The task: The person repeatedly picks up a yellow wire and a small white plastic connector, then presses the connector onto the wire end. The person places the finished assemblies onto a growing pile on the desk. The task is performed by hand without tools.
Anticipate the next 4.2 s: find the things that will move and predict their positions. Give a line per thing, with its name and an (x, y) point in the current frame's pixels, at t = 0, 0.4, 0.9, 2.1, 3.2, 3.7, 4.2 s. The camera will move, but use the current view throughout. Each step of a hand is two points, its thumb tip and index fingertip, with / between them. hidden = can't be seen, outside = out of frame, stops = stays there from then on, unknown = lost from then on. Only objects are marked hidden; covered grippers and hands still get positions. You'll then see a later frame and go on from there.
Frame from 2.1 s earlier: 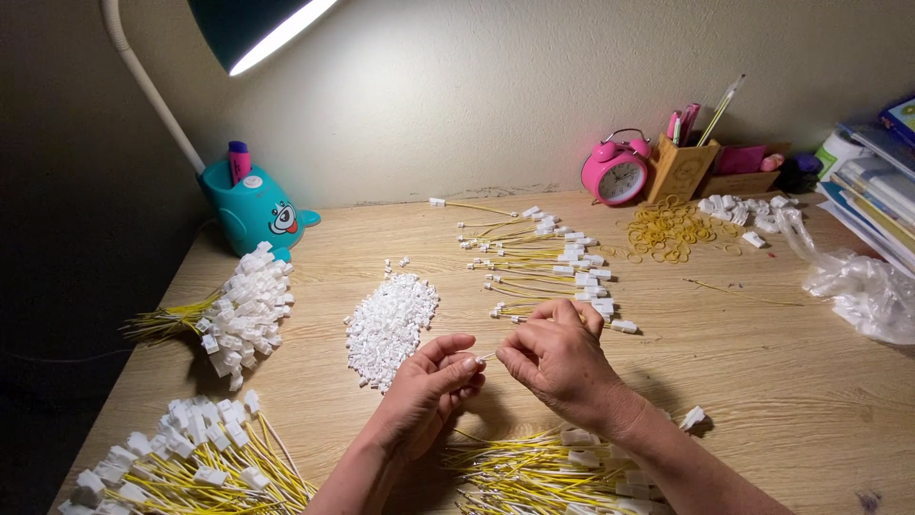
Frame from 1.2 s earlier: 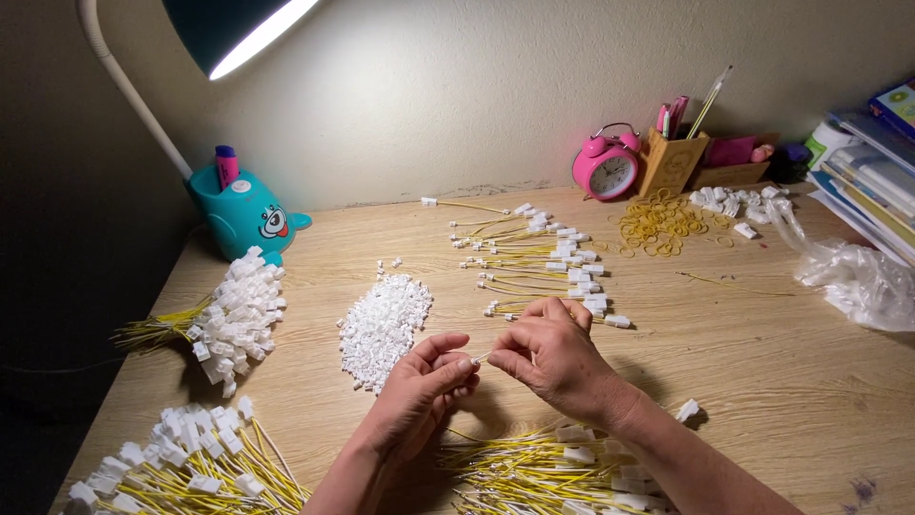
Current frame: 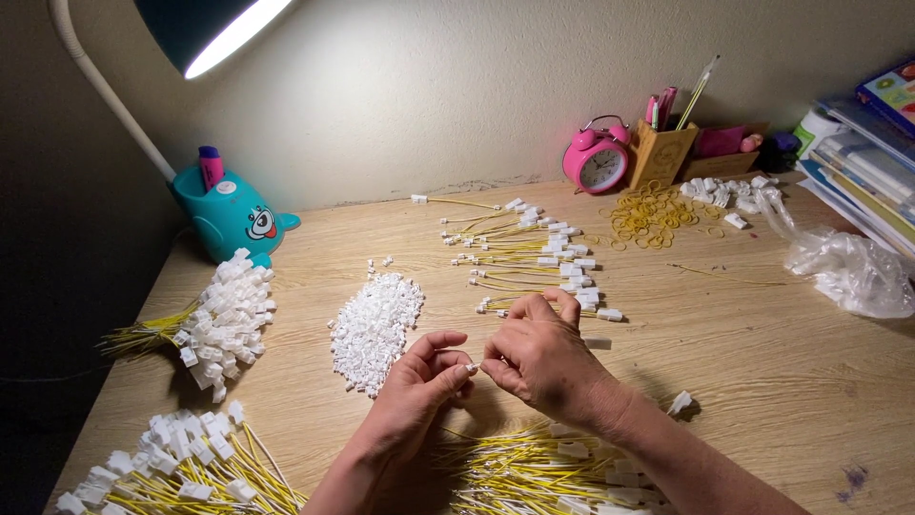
yellow wire with white plug: (509, 360) (506, 359) (504, 360) (549, 326) (532, 340) stops
small white connector: (470, 368) (471, 365) (472, 365) (516, 316) (496, 320) stops
yellow wire with white plug: hidden hidden hidden hidden (526, 366) (480, 363) (502, 360)
left hand: (470, 371)/(465, 341) (466, 370)/(462, 340) (465, 368)/(462, 340) (466, 363)/(465, 340) (450, 352)/(484, 346) (467, 358)/(475, 341) (444, 347)/(444, 335)
right hand: (482, 361)/(498, 369) (481, 358)/(493, 367) (477, 363)/(489, 364) (512, 328)/(522, 318) (579, 371)/(577, 370) (525, 369)/(520, 390) (543, 345)/(540, 364)

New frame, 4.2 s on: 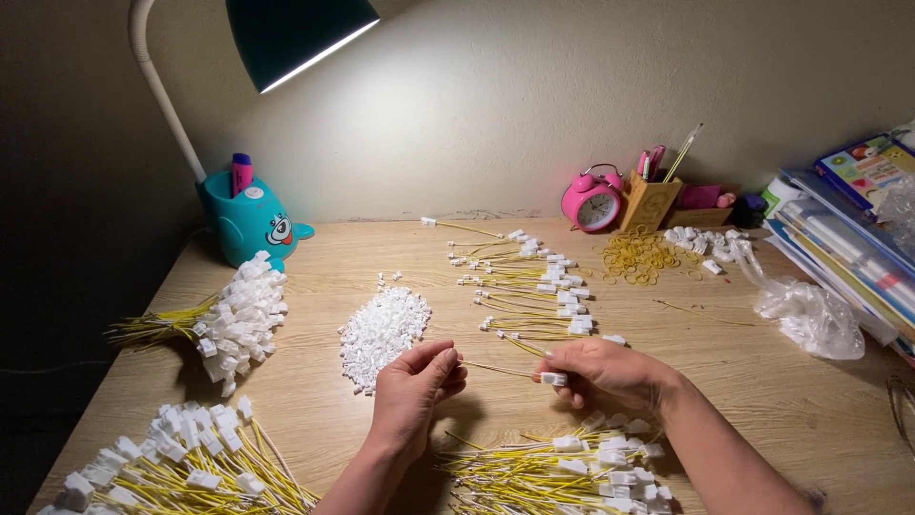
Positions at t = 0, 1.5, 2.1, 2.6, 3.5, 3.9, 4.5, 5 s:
left hand: (453, 355)/(452, 344) (466, 364)/(460, 349) (450, 356)/(448, 343) (396, 387)/(398, 376) (456, 360)/(453, 361) (450, 350)/(458, 345) (459, 360)/(465, 354) (460, 363)/(459, 348)
right hand: (545, 358)/(539, 377) (477, 366)/(490, 377) (484, 364)/(488, 368) (487, 366)/(491, 370) (489, 354)/(488, 358) (489, 354)/(492, 368) (489, 359)/(498, 372) (493, 364)/(497, 374)

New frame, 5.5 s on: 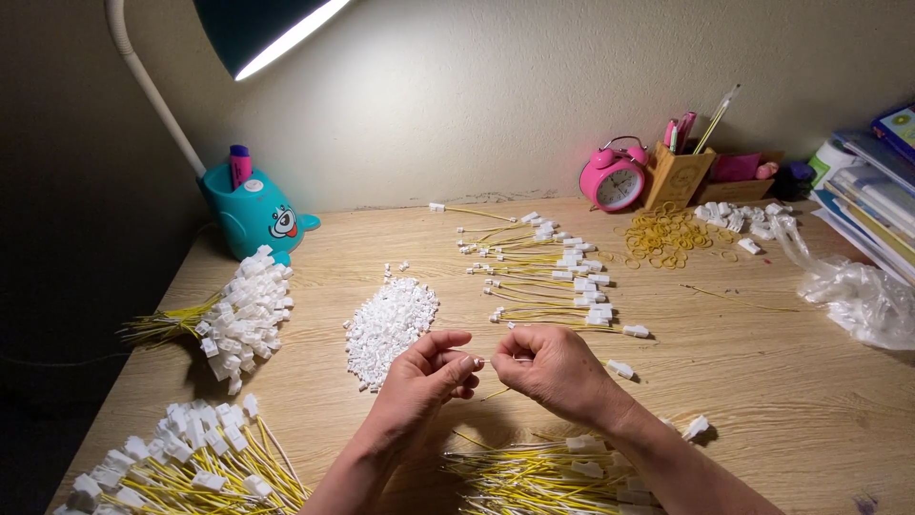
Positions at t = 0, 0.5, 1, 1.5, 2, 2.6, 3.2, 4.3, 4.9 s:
yellow wire with white plug: (508, 372) (509, 367) (513, 365) (511, 369) (504, 353) (503, 351) (505, 356) (511, 354) (513, 354)
small white connector: (478, 362) (478, 358) (477, 356) (479, 360) (463, 348) (465, 347) (467, 349) (471, 353) (473, 355)
left hand: (471, 362)/(467, 340) (473, 360)/(469, 338) (470, 358)/(466, 335) (473, 363)/(471, 342) (455, 346)/(451, 329) (456, 346)/(450, 331) (461, 349)/(453, 334) (462, 353)/(458, 333) (465, 355)/(461, 336)
right hand: (500, 361)/(504, 374) (491, 358)/(497, 370) (488, 359)/(492, 370) (485, 363)/(490, 375) (491, 348)/(486, 355) (483, 363)/(487, 368) (480, 383)/(492, 380) (496, 355)/(503, 363) (500, 352)/(507, 361)

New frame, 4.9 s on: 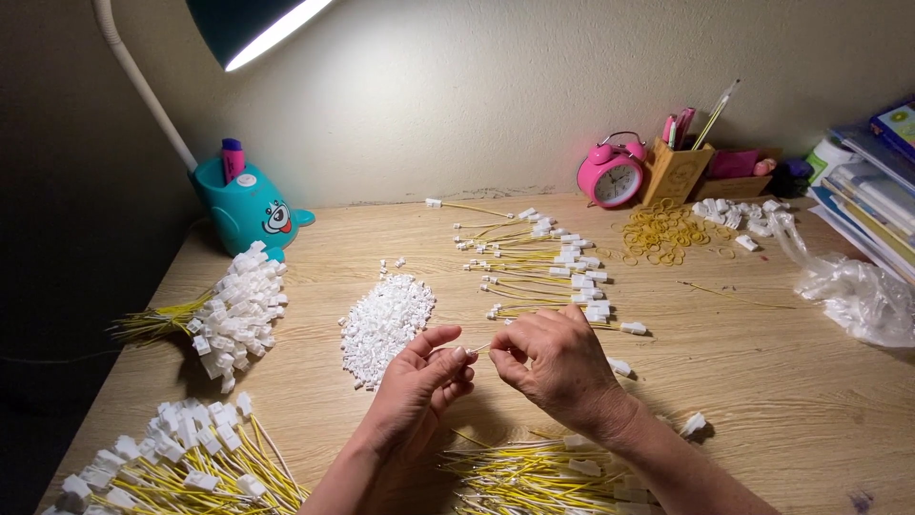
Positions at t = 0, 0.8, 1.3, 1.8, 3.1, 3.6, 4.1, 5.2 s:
yellow wire with white plug: (510, 352) (511, 357) (539, 343) (552, 350) stops
small white connector: (470, 352) (475, 355) (494, 342) stops
yellow wire with white plug: hidden hidden hidden (559, 432) (518, 374) (482, 369) (482, 351) (488, 360)
left hand: (462, 353)/(458, 334) (466, 357)/(462, 336) (463, 361)/(465, 340) (536, 466)/(540, 454) (470, 373)/(474, 379) (468, 369)/(473, 374) (424, 331)/(425, 310) (453, 344)/(456, 341)
right hand: (498, 350)/(505, 359) (487, 349)/(497, 359) (529, 336)/(533, 326) (585, 446)/(577, 431) (561, 372)/(557, 346) (478, 366)/(477, 364) (484, 353)/(483, 360) (487, 359)/(496, 372)

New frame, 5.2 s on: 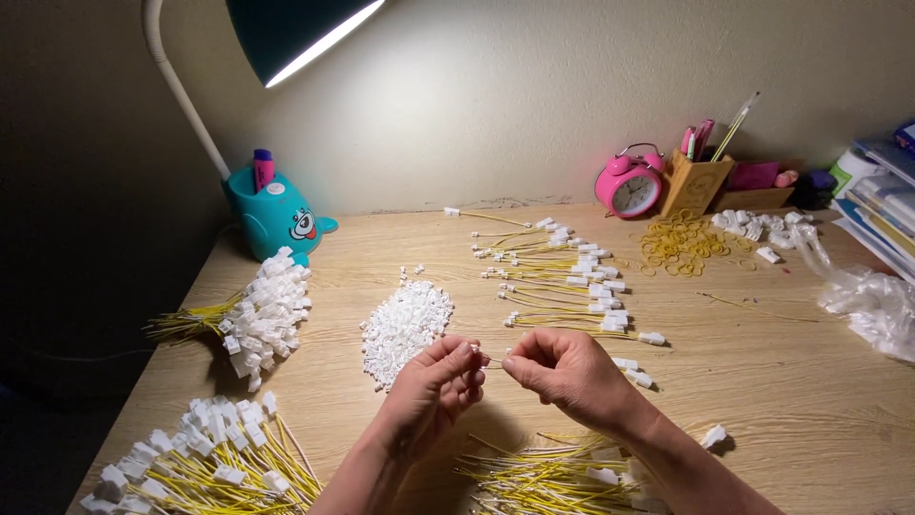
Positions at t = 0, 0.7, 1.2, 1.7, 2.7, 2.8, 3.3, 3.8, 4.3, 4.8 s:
small white connector: (475, 348) (483, 357) (483, 356) (483, 355) (485, 355) (485, 356) (486, 358) (493, 362) (487, 356) (478, 354)
left hand: (471, 348)/(474, 346) (480, 356)/(482, 349) (481, 356)/(485, 349) (481, 355)/(486, 347) (482, 356)/(487, 349) (481, 358)/(487, 349) (485, 360)/(489, 351) (488, 361)/(491, 355) (484, 359)/(488, 351) (475, 351)/(477, 348)
right hand: (505, 364)/(513, 376) (506, 365)/(518, 380) (510, 363)/(522, 380) (508, 361)/(522, 382) (508, 359)/(522, 384) (508, 359)/(523, 382) (510, 361)/(526, 384) (508, 362)/(518, 380) (497, 372)/(498, 367) (487, 376)/(493, 379)

